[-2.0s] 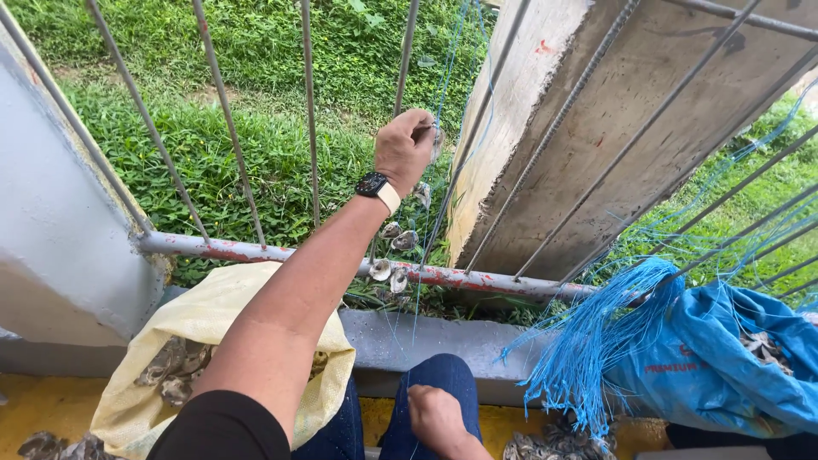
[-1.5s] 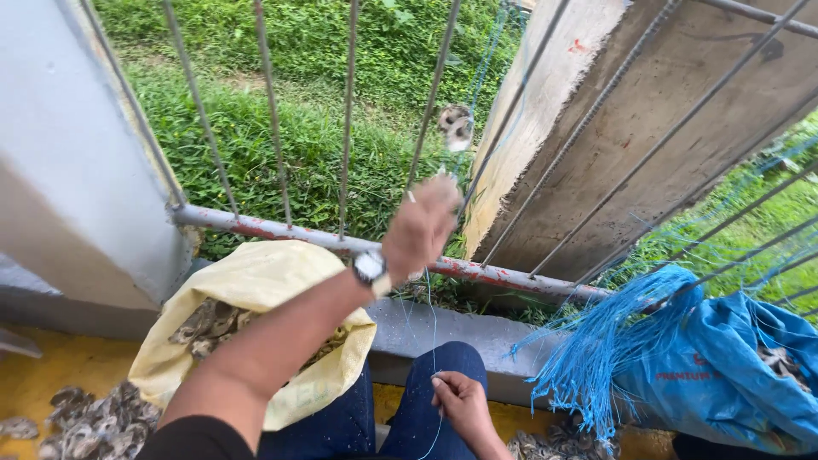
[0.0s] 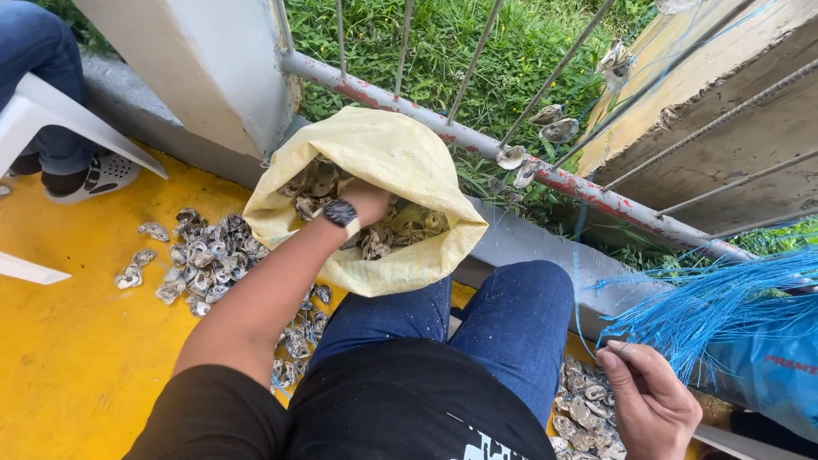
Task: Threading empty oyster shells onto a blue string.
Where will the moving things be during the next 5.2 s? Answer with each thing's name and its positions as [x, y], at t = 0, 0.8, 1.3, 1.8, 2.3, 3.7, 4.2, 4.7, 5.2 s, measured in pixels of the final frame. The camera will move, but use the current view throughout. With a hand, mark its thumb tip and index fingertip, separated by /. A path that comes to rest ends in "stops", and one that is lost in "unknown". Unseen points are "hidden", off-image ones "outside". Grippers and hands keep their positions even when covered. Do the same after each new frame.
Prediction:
blue string: [576, 275] [576, 267] [529, 252] [536, 250] [537, 237] [577, 276] [578, 287] [667, 179] [665, 114]
white oval oyster shell: hidden [400, 202] [454, 255] [471, 265] [505, 297] hidden [653, 127] [676, 153] [663, 151]
left hand: [393, 190]/[395, 179] [386, 202]/[389, 197] [419, 248]/[427, 248] [434, 258]/[443, 258] [470, 305]/[473, 292] [601, 167]/[617, 163] [631, 113]/[648, 102] [654, 132]/[662, 125] [649, 129]/[655, 118]
right hand: [607, 356]/[613, 347] [559, 343]/[558, 331] [490, 315]/[489, 309] [504, 315]/[501, 310] [507, 311]/[507, 289] [545, 390]/[540, 381] [538, 408]/[530, 403] [670, 220]/[671, 210] [664, 133]/[658, 122]

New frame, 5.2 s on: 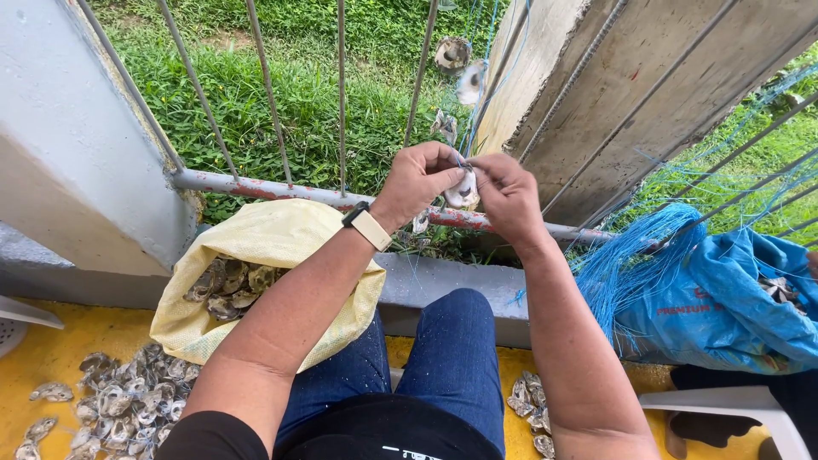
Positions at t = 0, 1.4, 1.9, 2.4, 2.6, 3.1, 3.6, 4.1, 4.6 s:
blue string: [468, 160] [471, 283] [517, 279] [510, 288] [474, 286] [475, 288] [481, 283] [452, 284] [461, 287]
white oval oyster shell: [463, 189] [447, 163] [433, 160] stops
rough gray-white oyster shell: hidden hidden hidden hidden hidden hidden [327, 291] [360, 322] [290, 309]
left hand: [461, 173]/[463, 164] [441, 152]/[439, 144] [347, 267]/[349, 257] [315, 290]/[316, 285] [334, 282]/[332, 283] [348, 274]/[339, 269] [319, 293]/[315, 293] [356, 330]/[364, 301] [290, 314]/[304, 293]
right hand: [474, 172]/[467, 166] [490, 397]/[488, 389] [529, 350]/[522, 334] [534, 359]/[536, 356] [510, 361]/[510, 352] [490, 372]/[489, 364] [481, 371]/[480, 360] [438, 361]/[438, 353] [451, 361]/[452, 355]

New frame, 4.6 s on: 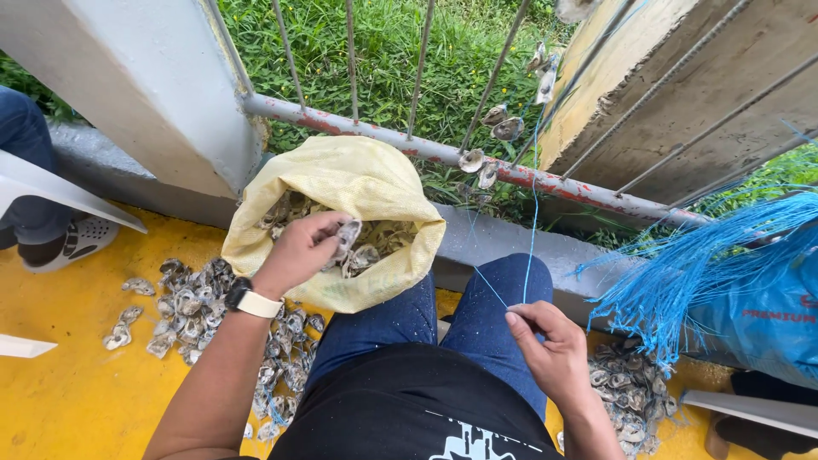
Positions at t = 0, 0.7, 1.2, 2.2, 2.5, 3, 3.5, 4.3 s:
blue string: [532, 243] [509, 227] [511, 230] [535, 233] [539, 227] [573, 226] [565, 228] [616, 216]
rough gray-white oyster shell: [345, 238] [403, 274] [413, 281] [474, 313] [469, 310] [431, 287] hidden hidden
left hand: [345, 242]/[361, 224] [399, 278]/[423, 260] [411, 285]/[431, 268] [469, 311]/[479, 288] [466, 308]/[474, 283] [423, 283]/[430, 273] [377, 189]/[383, 158] [393, 200]/[398, 191]
right hand: [508, 318]/[509, 312] [471, 320]/[470, 316] [469, 321]/[468, 316] [479, 312]/[475, 305] [483, 315]/[479, 307] [494, 309]/[492, 301] [519, 310]/[520, 302] [590, 324]/[594, 320]

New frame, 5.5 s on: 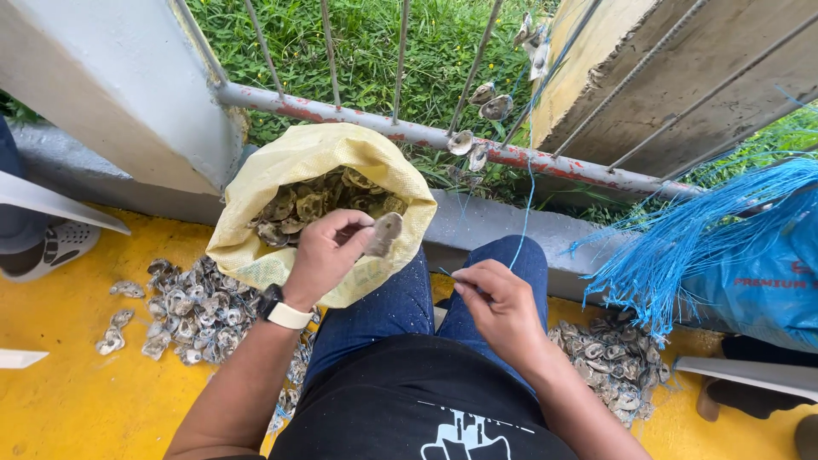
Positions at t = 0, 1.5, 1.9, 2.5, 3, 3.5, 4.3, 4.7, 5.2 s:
blue string: [527, 211] [527, 211] [533, 214] [519, 205] [521, 207] [496, 279] [501, 267] [501, 267] [529, 246]
flat beige oyster shell: [382, 234] [325, 227] stops
small dark gray oyster shell: hidden [393, 259] [421, 274] [459, 303] [472, 297] [484, 231] [499, 208] [497, 197] [513, 214]
left hand: [371, 233]/[372, 224] [388, 249]/[403, 235] [426, 268]/[437, 260] [445, 291]/[457, 276] [464, 295]/[468, 272] [483, 242]/[492, 237] [492, 223]/[506, 214] [494, 208]/[506, 194] [500, 206]/[507, 197]
right hand: [462, 287]/[458, 277] [469, 293]/[466, 284] [459, 297]/[457, 287] [463, 298]/[470, 269] [465, 314]/[466, 294] [561, 349]/[550, 347] [505, 356]/[500, 352] [506, 363]/[503, 360] [522, 315]/[524, 312]

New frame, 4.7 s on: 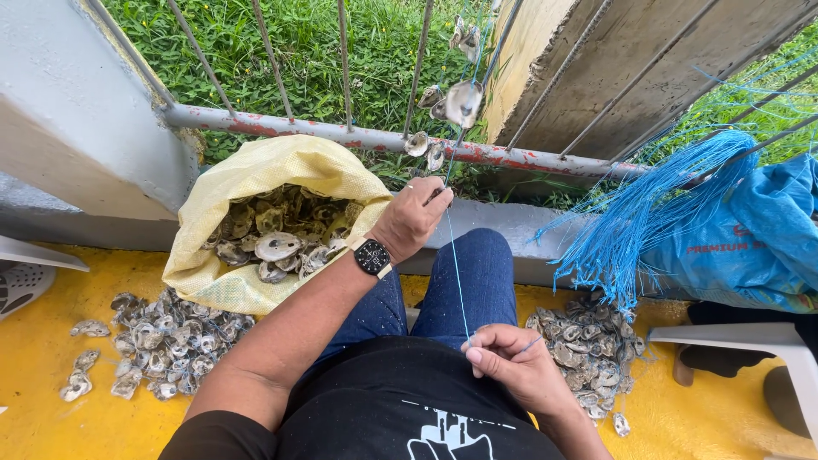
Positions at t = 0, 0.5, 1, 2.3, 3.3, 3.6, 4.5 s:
blue string: [455, 262] [478, 238] [468, 170] [448, 252] [502, 186] [475, 193] [454, 210]
small dark gray oyster shell: [435, 195] [450, 209] [455, 229] [453, 203] [426, 163] stops
left hand: [442, 206]/[450, 191] [446, 204]/[451, 194] [454, 217]/[454, 196] [460, 198]/[456, 192] [301, 232]/[300, 224] [312, 221]/[330, 205] [294, 249]/[299, 241]
right hand: [472, 355]/[469, 353] [480, 305]/[482, 303] [471, 181]/[466, 180] [450, 306]/[447, 304] [501, 239]/[499, 223] [489, 252]/[490, 247] [470, 281]/[470, 272]

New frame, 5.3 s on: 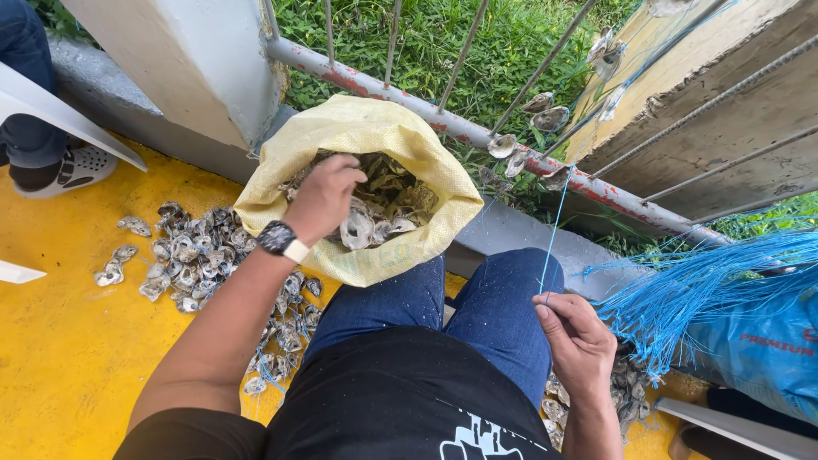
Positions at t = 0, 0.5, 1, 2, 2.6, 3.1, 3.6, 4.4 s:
blue string: [553, 230] [549, 232] [570, 233] [566, 234] [567, 229] [549, 230] [555, 236] [541, 224]
left hand: [352, 183]/[361, 178] [417, 170]/[419, 166] [393, 170]/[406, 162] [399, 168]/[401, 164] [400, 161]/[403, 155] [384, 206]/[379, 204] [377, 213]/[383, 206] [372, 185]/[382, 168]
right hand: [538, 310]/[540, 301] [545, 312]/[546, 303] [554, 313]/[555, 307] [548, 311]/[548, 303] [549, 309]/[549, 302] [536, 310]/[536, 302] [532, 311]/[531, 303] [501, 305]/[502, 296]

